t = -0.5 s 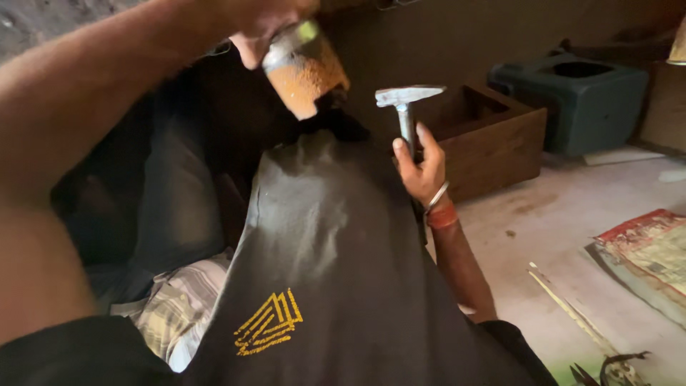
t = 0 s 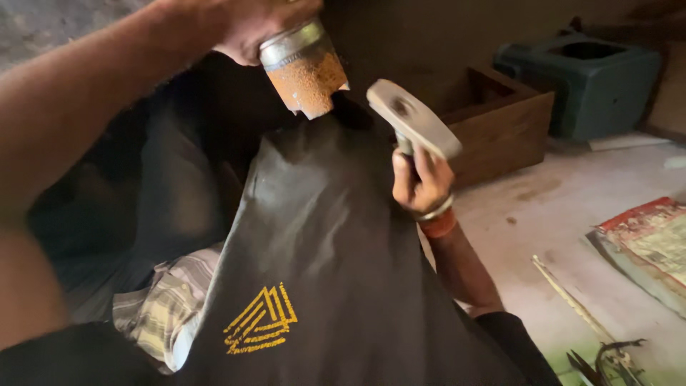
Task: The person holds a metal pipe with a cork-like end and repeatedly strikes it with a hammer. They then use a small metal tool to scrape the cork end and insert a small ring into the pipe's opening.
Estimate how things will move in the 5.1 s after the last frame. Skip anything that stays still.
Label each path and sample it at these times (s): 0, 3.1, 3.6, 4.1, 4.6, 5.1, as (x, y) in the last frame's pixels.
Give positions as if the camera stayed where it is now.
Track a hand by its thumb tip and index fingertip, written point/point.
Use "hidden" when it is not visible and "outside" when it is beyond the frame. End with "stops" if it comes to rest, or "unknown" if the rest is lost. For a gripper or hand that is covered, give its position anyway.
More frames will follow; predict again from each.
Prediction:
steel cylindrical pump motor with rusty end and cable: (295, 51) hidden hidden hidden (227, 20) (279, 53)
metal hammer: (411, 139) (415, 118) (414, 109) (397, 68) outside outside
right hand: (399, 153)/(414, 129) (403, 136)/(418, 110) (398, 131)/(408, 106) (377, 89)/(386, 44) outside (336, 142)/(339, 134)

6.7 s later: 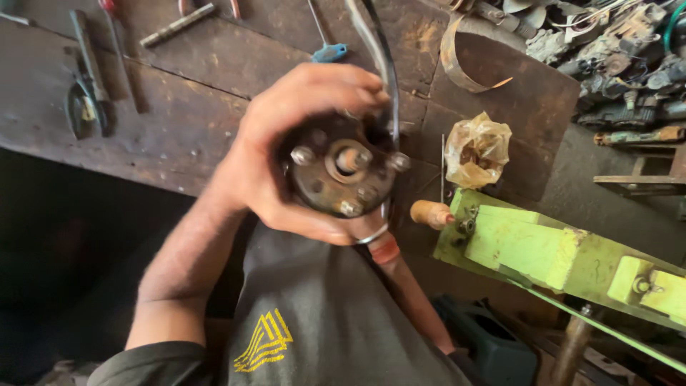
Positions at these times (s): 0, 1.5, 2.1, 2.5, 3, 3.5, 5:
steel cylindrical pump motor with rusty end and cable: (341, 182) (351, 115) (333, 123) (332, 117) (328, 111) (322, 114) (380, 187)
small bronze bushing ring: hidden hidden hidden hidden (468, 156) hidden (529, 237)
left hand: (335, 237)/(356, 115) (321, 144)/(319, 96) (288, 153)/(289, 89) (295, 147)/(299, 93) (280, 141)/(290, 76) (252, 110)/(274, 86) (344, 251)/(338, 176)
right hand: (325, 198)/(335, 174) (440, 144)/(445, 138) (459, 144)/(468, 139) (431, 129)/(440, 122) (460, 151)/(463, 149) (450, 133)/(456, 144) (503, 237)/(522, 203)

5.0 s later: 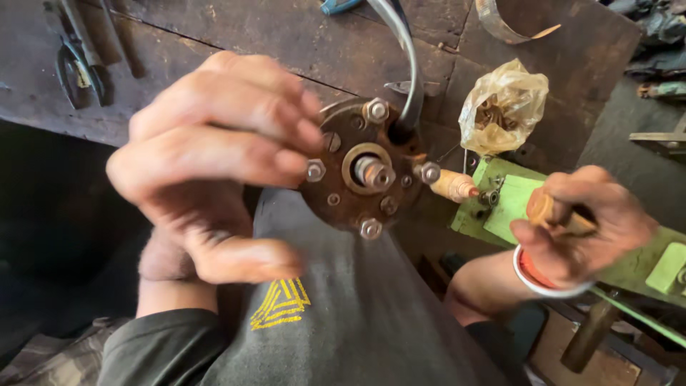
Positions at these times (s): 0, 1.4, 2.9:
steel cylindrical pump motor with rusty end and cable: (356, 172) (294, 209) (270, 222)
small bronze bushing ring: (547, 209) (480, 208) (316, 223)
left hand: (314, 257)/(298, 160) (302, 285)/(301, 203) (301, 280)/(302, 197)
right hand: (515, 209)/(540, 168) (514, 209)/(504, 201) (327, 241)/(348, 186)

